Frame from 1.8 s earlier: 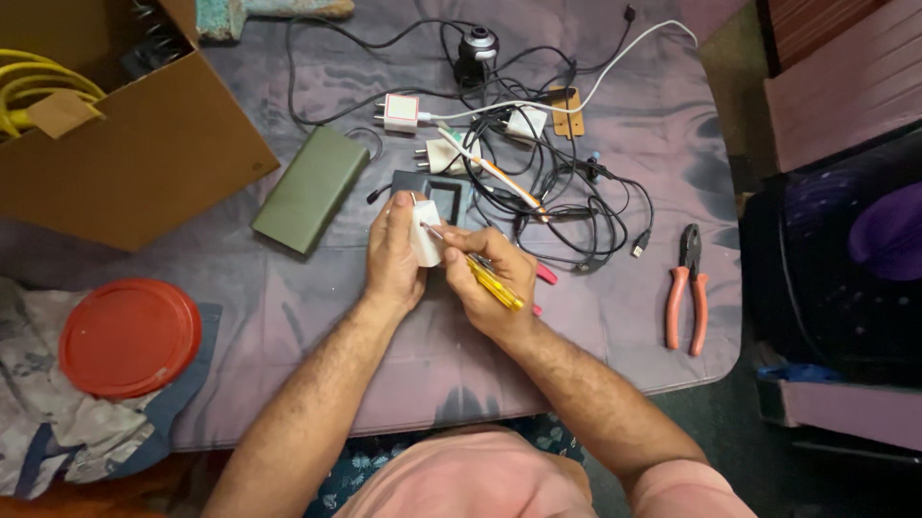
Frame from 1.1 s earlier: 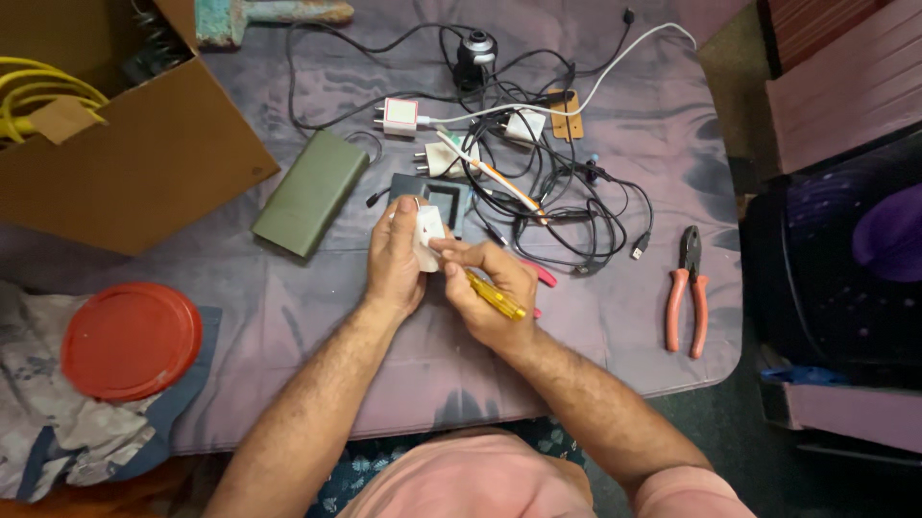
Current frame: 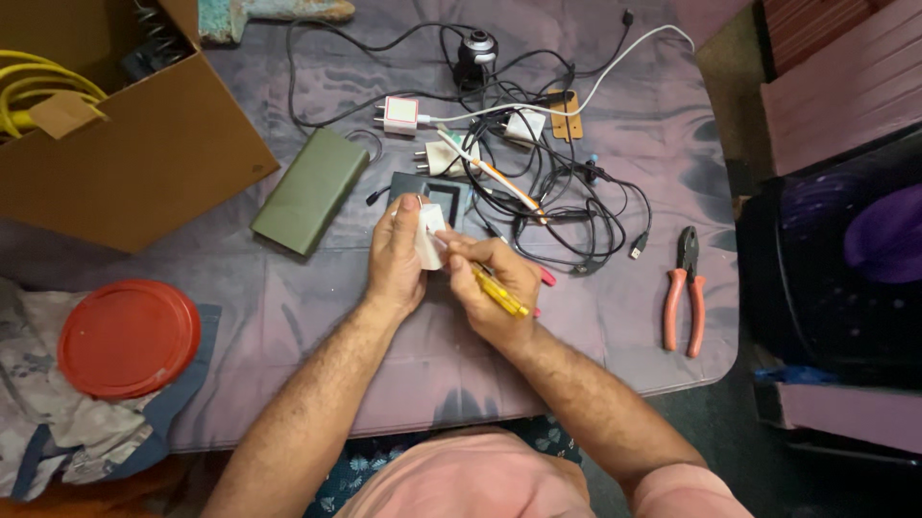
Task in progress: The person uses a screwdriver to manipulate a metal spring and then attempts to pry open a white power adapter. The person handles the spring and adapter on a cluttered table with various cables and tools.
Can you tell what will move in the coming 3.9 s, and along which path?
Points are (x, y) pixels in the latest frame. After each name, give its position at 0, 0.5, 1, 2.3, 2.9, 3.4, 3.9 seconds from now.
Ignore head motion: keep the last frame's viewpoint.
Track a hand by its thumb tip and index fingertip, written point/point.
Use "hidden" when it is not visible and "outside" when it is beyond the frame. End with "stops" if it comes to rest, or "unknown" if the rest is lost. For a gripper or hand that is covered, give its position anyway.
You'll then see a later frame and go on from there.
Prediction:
white power adapter: (429, 236) (428, 234) (429, 235) (428, 238) (425, 235) (428, 236) (385, 230)
yellow-handled screwdriver: (484, 281) (480, 277) (479, 286) (479, 275) (479, 280) (482, 278) (510, 253)
left hand: (404, 200)/(429, 211) (401, 200)/(424, 209) (404, 202)/(429, 211) (402, 202)/(425, 211) (401, 202)/(425, 211) (405, 202)/(427, 208) (389, 216)/(385, 201)
right hand: (454, 259)/(459, 259) (452, 255)/(457, 255) (449, 258)/(455, 256) (450, 257)/(454, 255) (451, 259)/(453, 253) (455, 255)/(459, 252) (475, 226)/(469, 210)

